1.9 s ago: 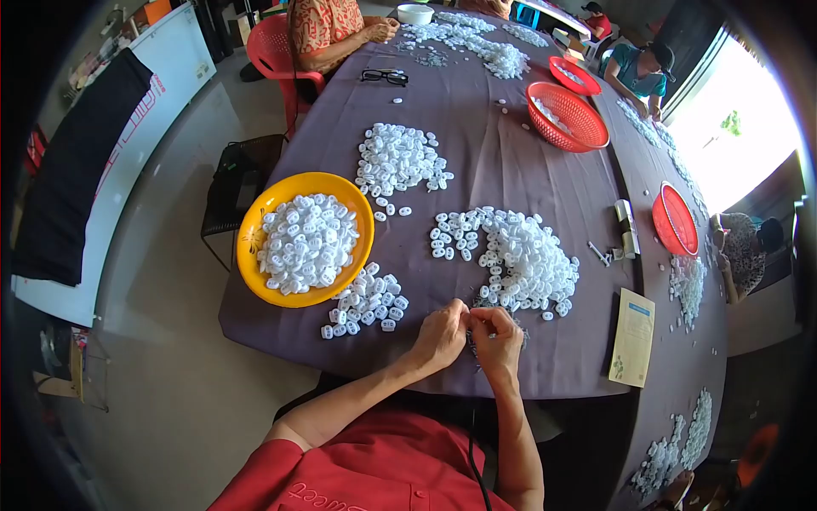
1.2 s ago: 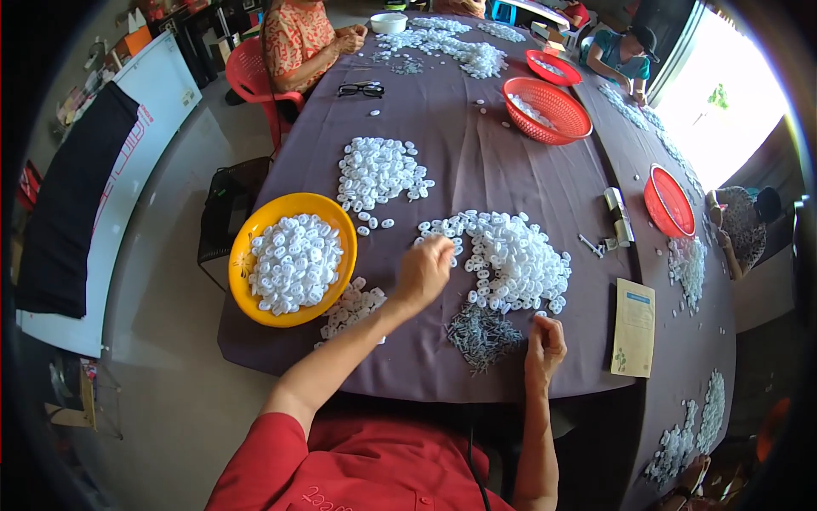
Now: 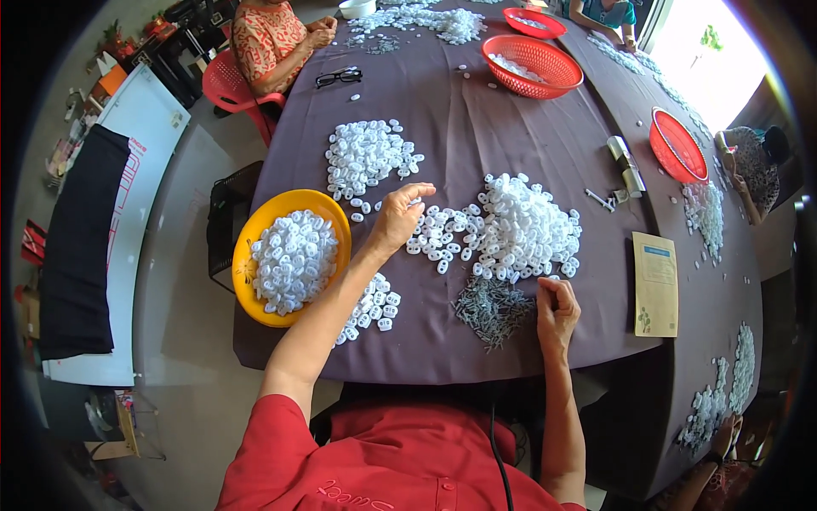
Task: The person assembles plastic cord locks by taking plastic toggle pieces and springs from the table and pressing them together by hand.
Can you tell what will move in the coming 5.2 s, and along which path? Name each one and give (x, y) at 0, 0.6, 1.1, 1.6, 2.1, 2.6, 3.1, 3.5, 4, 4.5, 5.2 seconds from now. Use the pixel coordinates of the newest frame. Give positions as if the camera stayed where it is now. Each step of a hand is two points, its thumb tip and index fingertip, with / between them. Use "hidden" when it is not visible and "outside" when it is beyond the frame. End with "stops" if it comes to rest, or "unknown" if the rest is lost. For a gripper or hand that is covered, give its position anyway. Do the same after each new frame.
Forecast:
white plastic cord lock piece: hidden hidden hidden hidden (444, 311) (434, 327) (430, 334) (435, 336) (436, 335) (435, 325) (434, 327)
left hand: (422, 205)/(433, 188) (425, 225)/(428, 214) (400, 219)/(404, 208) (420, 222)/(424, 215) (441, 310)/(445, 310) (434, 328)/(439, 319) (426, 330)/(430, 330) (431, 333)/(435, 332) (435, 332)/(436, 331) (431, 324)/(434, 324) (429, 321)/(434, 322)
right hand: (542, 287)/(542, 283) (544, 287)/(544, 282) (543, 289)/(542, 283) (544, 287)/(543, 283) (540, 291)/(538, 289) (442, 327)/(441, 326) (441, 333)/(438, 331) (442, 335)/(442, 330) (444, 333)/(446, 326) (441, 328)/(442, 322) (446, 326)/(442, 319)

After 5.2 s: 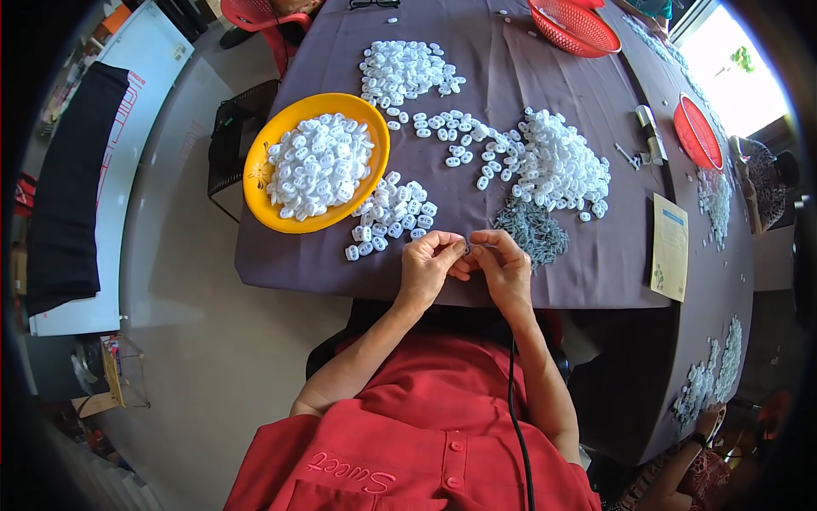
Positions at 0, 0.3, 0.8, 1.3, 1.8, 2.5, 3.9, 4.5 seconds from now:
white plastic cord lock cap: (483, 183) (483, 183) (480, 185) (474, 224) (478, 237) (475, 239) (475, 232) (473, 233)
right hand: (477, 248)/(474, 240) (477, 248)/(474, 245) (491, 186)/(481, 179) (476, 228)/(476, 221) (479, 239)/(476, 239) (477, 241)/(474, 244) (477, 234)/(474, 243) (469, 246)/(469, 217)

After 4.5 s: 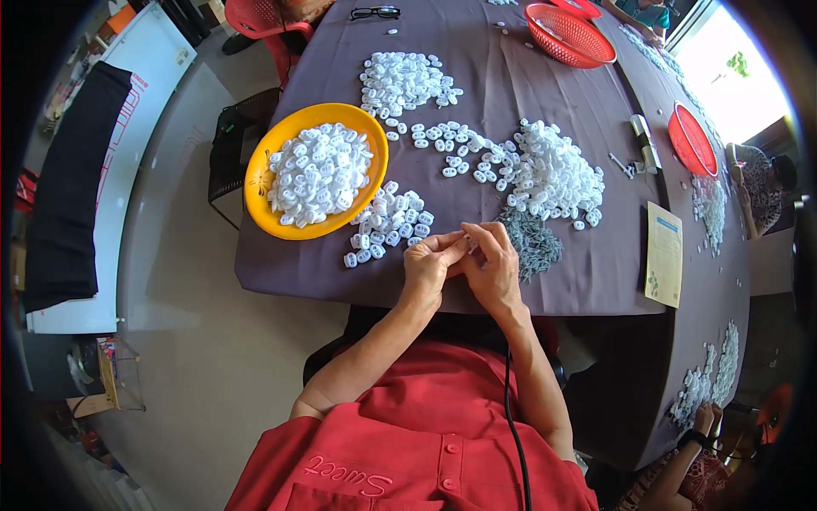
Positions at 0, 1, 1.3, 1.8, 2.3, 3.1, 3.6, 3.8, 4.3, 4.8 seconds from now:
white plastic cord lock cap: (470, 240) (465, 247) (462, 250) (457, 251) (457, 251) (458, 251) hidden hidden hidden hidden
left hand: (464, 236)/(467, 236) (458, 237)/(467, 246) (456, 240)/(462, 249) (451, 243)/(456, 251) (451, 245)/(454, 256) (451, 247)/(455, 254) (431, 203)/(427, 198) (435, 171)/(433, 167) (447, 167)/(446, 163) (447, 164)/(446, 157)
right hand: (466, 254)/(466, 225) (460, 257)/(462, 236) (457, 260)/(461, 237) (455, 259)/(458, 242) (455, 259)/(458, 248) (463, 261)/(462, 246) (564, 249)/(564, 242) (582, 254)/(582, 249) stops

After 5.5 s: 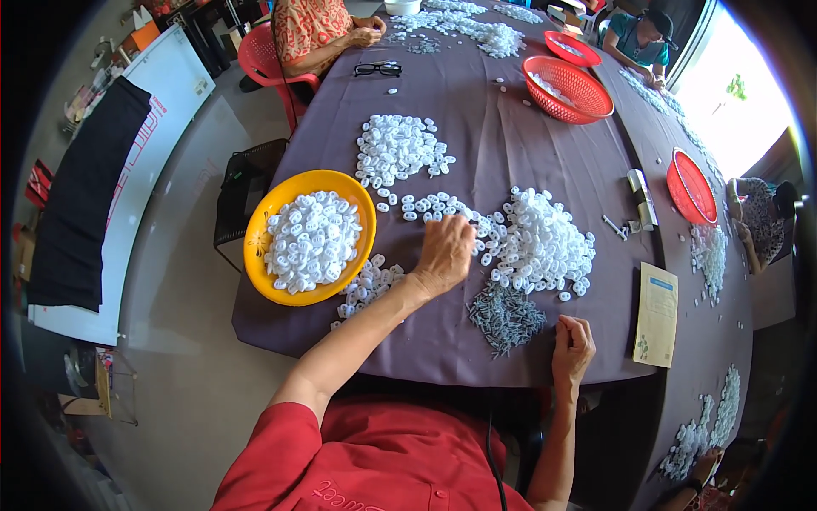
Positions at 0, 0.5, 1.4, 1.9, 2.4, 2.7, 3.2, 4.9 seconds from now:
left hand: (471, 241)/(469, 234) (473, 217)/(470, 216) (459, 213)/(456, 212) (469, 222)/(465, 220) (480, 243)/(478, 240) (486, 246)/(485, 242) (468, 236)/(464, 235) (487, 255)/(494, 252)

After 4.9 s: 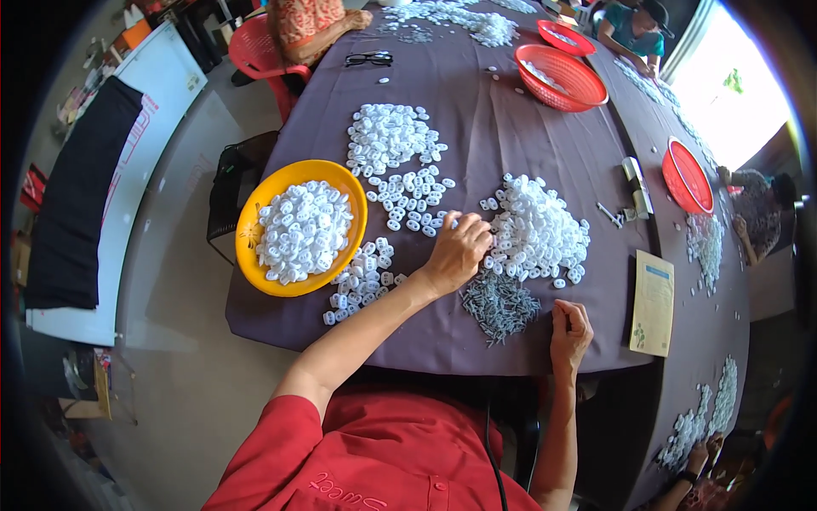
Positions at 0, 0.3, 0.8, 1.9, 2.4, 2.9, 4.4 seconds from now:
left hand: (482, 243)/(489, 240) (479, 228)/(480, 226) (457, 196)/(455, 196) (451, 318)/(450, 317) (446, 314)/(451, 304) stops
right hand: (560, 308)/(560, 304) (560, 309)/(561, 305) (561, 308)/(562, 303) (506, 313)/(506, 309) (500, 272)/(504, 266) (506, 268)/(506, 263) (467, 289)/(472, 288)

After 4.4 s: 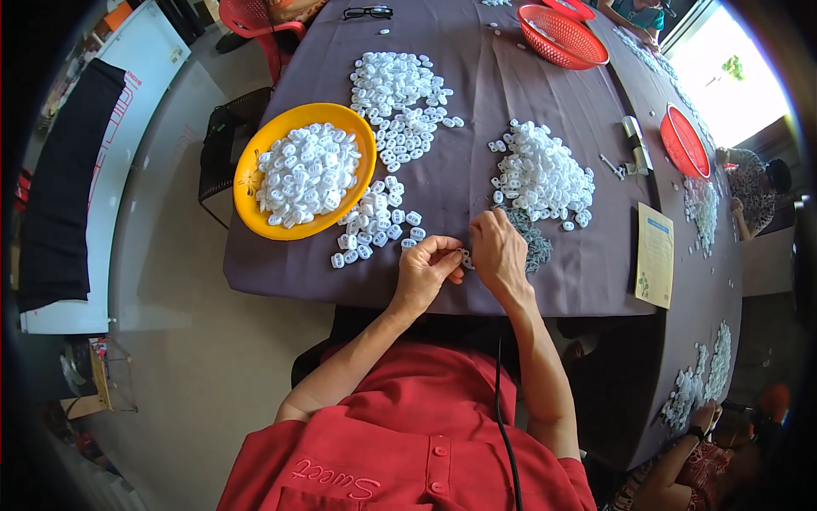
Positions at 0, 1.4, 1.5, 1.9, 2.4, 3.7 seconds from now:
right hand: (476, 229)/(480, 228) (476, 254)/(472, 252) (475, 255)/(471, 253) (471, 251)/(468, 248) stops

